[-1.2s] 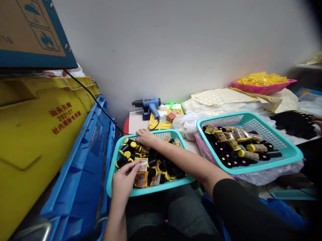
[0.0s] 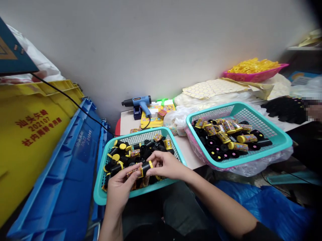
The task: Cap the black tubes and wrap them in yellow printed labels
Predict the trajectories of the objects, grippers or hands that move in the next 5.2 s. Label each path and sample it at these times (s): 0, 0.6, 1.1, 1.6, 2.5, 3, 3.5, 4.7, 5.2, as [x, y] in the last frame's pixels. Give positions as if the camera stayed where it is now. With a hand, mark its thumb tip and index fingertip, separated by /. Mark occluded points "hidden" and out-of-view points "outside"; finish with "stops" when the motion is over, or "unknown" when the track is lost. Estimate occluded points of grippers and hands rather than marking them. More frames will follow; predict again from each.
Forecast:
black tube with yellow cap: [145, 168] [145, 176] hidden hidden hidden hidden hidden hidden hidden
yellow printed label sleeve: hidden hidden [130, 182] [129, 182] [131, 174] [138, 172] [140, 173] [137, 184] hidden
black tube with yellow cap: hidden hidden hidden hidden [146, 172] [150, 170] [157, 158] [142, 180] hidden
left hand: [140, 170]/[139, 166] [149, 178]/[148, 172] [123, 164]/[125, 163] [128, 180]/[129, 177] [127, 177]/[134, 173] [139, 177]/[136, 170] [135, 176]/[134, 172] [146, 184]/[144, 175] [130, 181]/[128, 175]
right hand: [146, 177]/[148, 165] [149, 166]/[141, 164] [181, 136]/[182, 129] [142, 162]/[136, 155] [133, 171]/[136, 178] [142, 171]/[145, 175] [157, 160]/[156, 152] [149, 177]/[143, 168] [165, 152]/[164, 148]

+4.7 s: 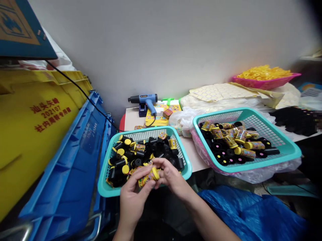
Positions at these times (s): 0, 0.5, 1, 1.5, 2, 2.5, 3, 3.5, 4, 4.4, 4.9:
yellow printed label sleeve: hidden [136, 174] [135, 171] [131, 171] [113, 178] [126, 171] [143, 174] [149, 175] hidden hidden hidden
black tube with yellow cap: hidden hidden hidden hidden [122, 157] [139, 162] [149, 169] [152, 174] hidden hidden hidden
yellow printed label sleeve: hidden hidden hidden hidden hidden hidden hidden hidden [140, 175] [123, 178] [117, 176]
left hand: [154, 180]/[151, 171] [135, 176]/[132, 170] [133, 177]/[132, 166] [129, 169]/[127, 168] [109, 174]/[108, 171] [120, 171]/[122, 168] [141, 171]/[141, 167] [153, 178]/[152, 169] [139, 174]/[138, 172] [119, 179]/[116, 180] [112, 177]/[104, 164]
right hand: [158, 173]/[150, 164] [173, 151]/[172, 146] [138, 166]/[139, 170] [133, 168]/[139, 176] [119, 168]/[119, 162] [142, 165]/[142, 156] [150, 177]/[147, 165] [156, 169]/[148, 163] [176, 149]/[176, 143] [124, 159]/[125, 161] [134, 156]/[129, 162]

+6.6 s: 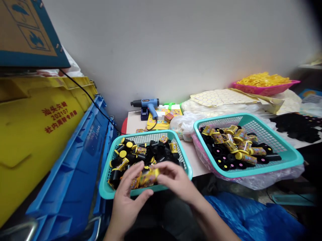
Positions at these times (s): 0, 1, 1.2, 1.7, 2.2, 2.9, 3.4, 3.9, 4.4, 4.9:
yellow printed label sleeve: hidden [129, 176] [122, 179] [117, 176] [131, 176] [137, 177] [226, 129] hidden hidden hidden
black tube with yellow cap: hidden hidden hidden hidden [143, 164] [141, 176] [228, 131] hidden hidden hidden
yellow printed label sleeve: hidden hidden hidden hidden hidden hidden [133, 181] [133, 176] [131, 168] [117, 174]
left hand: [147, 184]/[141, 166] [123, 183]/[125, 171] [118, 176]/[117, 165] [115, 177]/[113, 171] [126, 174]/[128, 171] [142, 178]/[141, 170] [132, 173]/[133, 169] [130, 182]/[134, 179] [119, 180]/[127, 176] [119, 173]/[116, 166]
right hand: [160, 175]/[156, 167] [132, 171]/[131, 157] [126, 174]/[118, 159] [113, 165]/[111, 158] [145, 165]/[144, 158] [146, 172]/[140, 167] [205, 142]/[229, 128] [145, 163]/[145, 165] [135, 165]/[137, 157] [132, 169]/[133, 166]

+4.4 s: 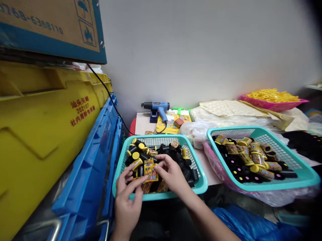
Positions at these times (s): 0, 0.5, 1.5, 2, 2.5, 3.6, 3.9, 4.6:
yellow printed label sleeve: [150, 171] [133, 176] [141, 177] [156, 177] [157, 190] [165, 185] [166, 185] hidden
black tube with yellow cap: hidden hidden [155, 169] [163, 175] [161, 188] [167, 184] [168, 184] hidden
left hand: [139, 183]/[146, 179] [137, 174]/[131, 167] [139, 174]/[139, 170] [154, 178]/[154, 172] [163, 192]/[163, 182] [156, 183]/[160, 175] [161, 183]/[161, 177] [143, 181]/[145, 177]
right hand: [154, 168]/[155, 160] [148, 171]/[148, 168] [161, 168]/[158, 163] [167, 175]/[164, 168] [170, 185]/[157, 175] [167, 196]/[164, 179] [166, 196]/[165, 182] [143, 166]/[143, 165]

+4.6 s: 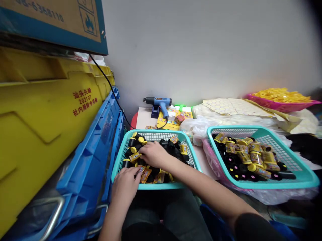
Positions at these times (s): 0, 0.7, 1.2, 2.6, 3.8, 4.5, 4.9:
yellow printed label sleeve: hidden [138, 165] [148, 172] [150, 170] hidden hidden hidden
yellow printed label sleeve: hidden hidden hidden hidden [148, 172] [146, 171] [141, 170]
left hand: [141, 172]/[143, 168] [136, 167]/[142, 165] [142, 173]/[146, 167] [148, 168]/[144, 164] [149, 172]/[147, 166] [146, 177]/[153, 174] [143, 170]/[135, 156]
right hand: [142, 158]/[142, 157] [209, 144]/[213, 139] [151, 171]/[151, 159] [166, 171]/[162, 164] [231, 151]/[235, 136] [151, 164]/[151, 160] [144, 170]/[143, 159]

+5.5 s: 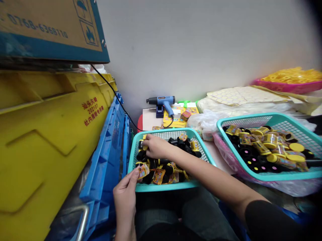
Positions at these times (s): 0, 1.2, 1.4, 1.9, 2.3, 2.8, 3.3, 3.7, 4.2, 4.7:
yellow printed label sleeve: [143, 171] [170, 171] [165, 173] [169, 182] [203, 152] hidden hidden hidden hidden hidden
black tube with yellow cap: [144, 144] [175, 168] [171, 170] [172, 180] [207, 153] hidden hidden hidden hidden hidden
yellow printed label sleeve: hidden hidden hidden hidden hidden [160, 175] [154, 167] [144, 172] [145, 171] [151, 171]
left hand: [136, 171]/[136, 168] [164, 173]/[165, 168] [169, 175]/[163, 165] [178, 185]/[173, 174] [165, 175]/[160, 161] [161, 181]/[164, 181] [155, 175]/[152, 166] [145, 171]/[140, 164] [141, 172]/[140, 168] [148, 169]/[147, 167]
right hand: [147, 152]/[142, 148] [179, 170]/[173, 165] [177, 174]/[170, 165] [178, 169]/[164, 166] [217, 158]/[214, 147] [185, 156]/[183, 156] [157, 165]/[157, 155] [162, 159]/[159, 157] [157, 161]/[154, 160] [174, 165]/[169, 156]

